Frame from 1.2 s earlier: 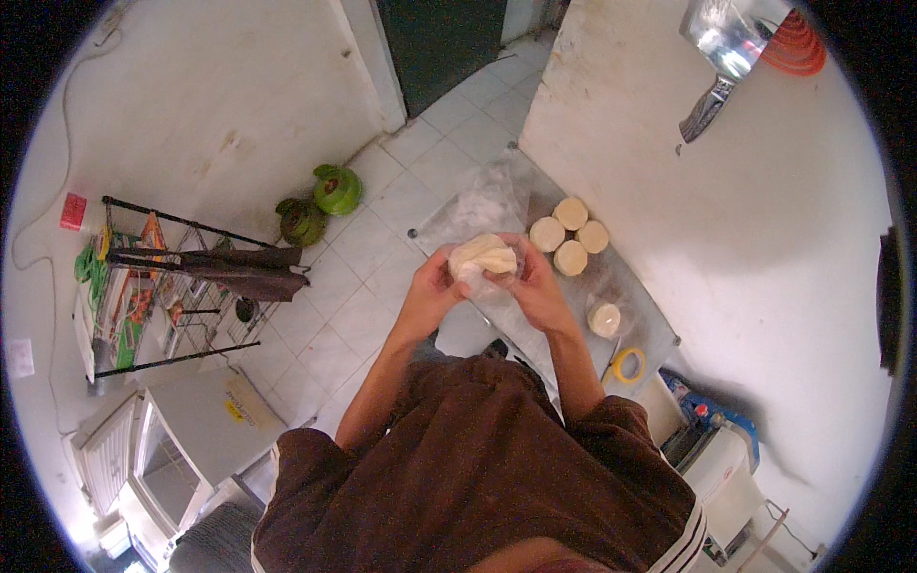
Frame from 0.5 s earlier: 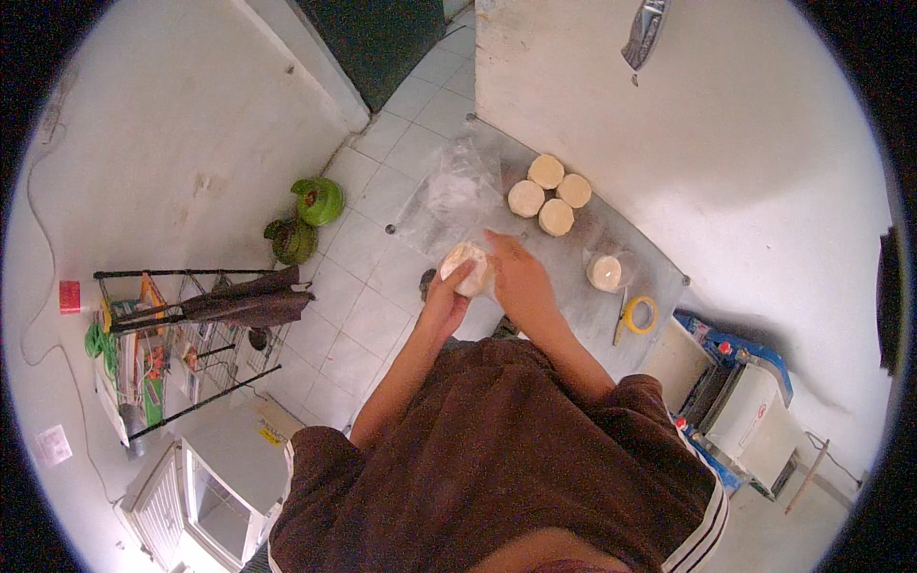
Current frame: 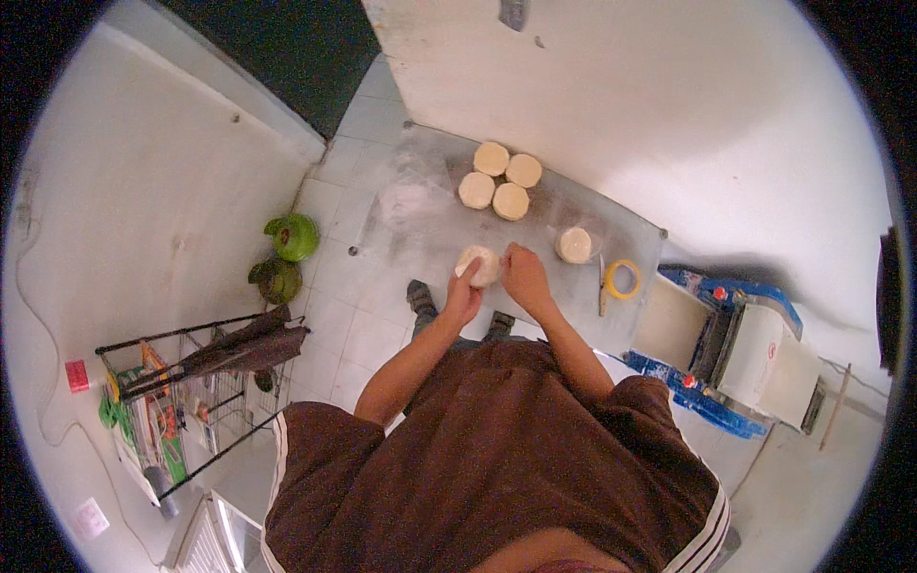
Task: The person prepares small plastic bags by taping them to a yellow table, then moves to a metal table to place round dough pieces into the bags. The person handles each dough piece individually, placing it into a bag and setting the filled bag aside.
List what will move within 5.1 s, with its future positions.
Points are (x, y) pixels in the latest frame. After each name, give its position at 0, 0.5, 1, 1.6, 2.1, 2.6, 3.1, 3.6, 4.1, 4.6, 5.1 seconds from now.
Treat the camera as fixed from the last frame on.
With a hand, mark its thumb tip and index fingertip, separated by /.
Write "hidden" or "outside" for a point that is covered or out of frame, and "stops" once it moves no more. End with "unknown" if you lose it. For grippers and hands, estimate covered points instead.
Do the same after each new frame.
round dough stack in clear plastic bag: (477, 265) (501, 268) (504, 267) (499, 267) (508, 263) (506, 262) (507, 262) (508, 262) (509, 265) (516, 266) (510, 260)
right hand: (503, 262)/(507, 258) (520, 256)/(524, 255) (519, 257)/(524, 253) (522, 265)/(531, 258) (532, 267)/(538, 266) (528, 246)/(531, 238) (512, 259)/(513, 259) (516, 254)/(528, 257) (533, 258)/(539, 258) (538, 263)/(544, 263) (532, 258)/(540, 256)

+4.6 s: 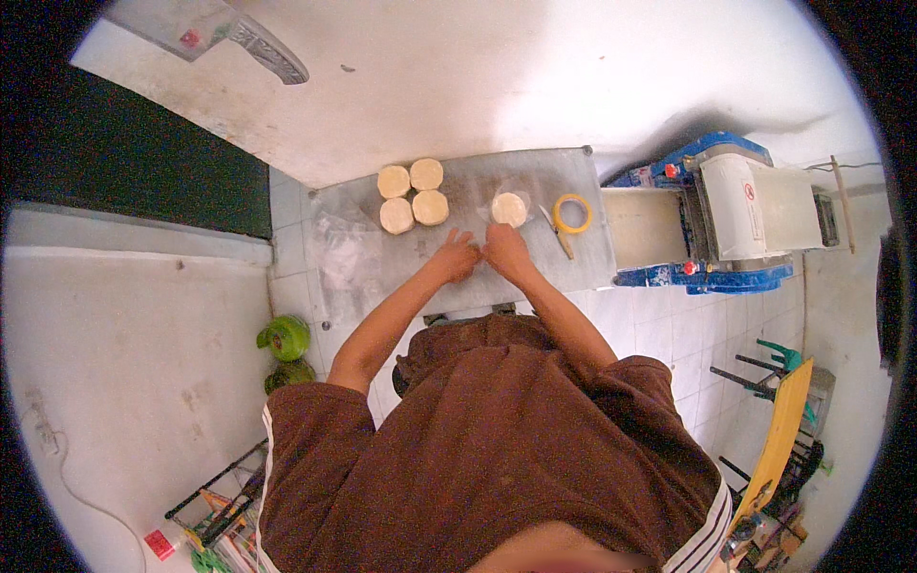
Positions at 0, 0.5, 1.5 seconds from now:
round dough stack in clear plastic bag: (471, 259) (462, 258) (516, 251)
left hand: (466, 265)/(479, 256) (445, 252)/(435, 244) (500, 250)/(495, 235)
right hand: (487, 246)/(493, 242) (479, 245)/(486, 239) (533, 228)/(536, 232)

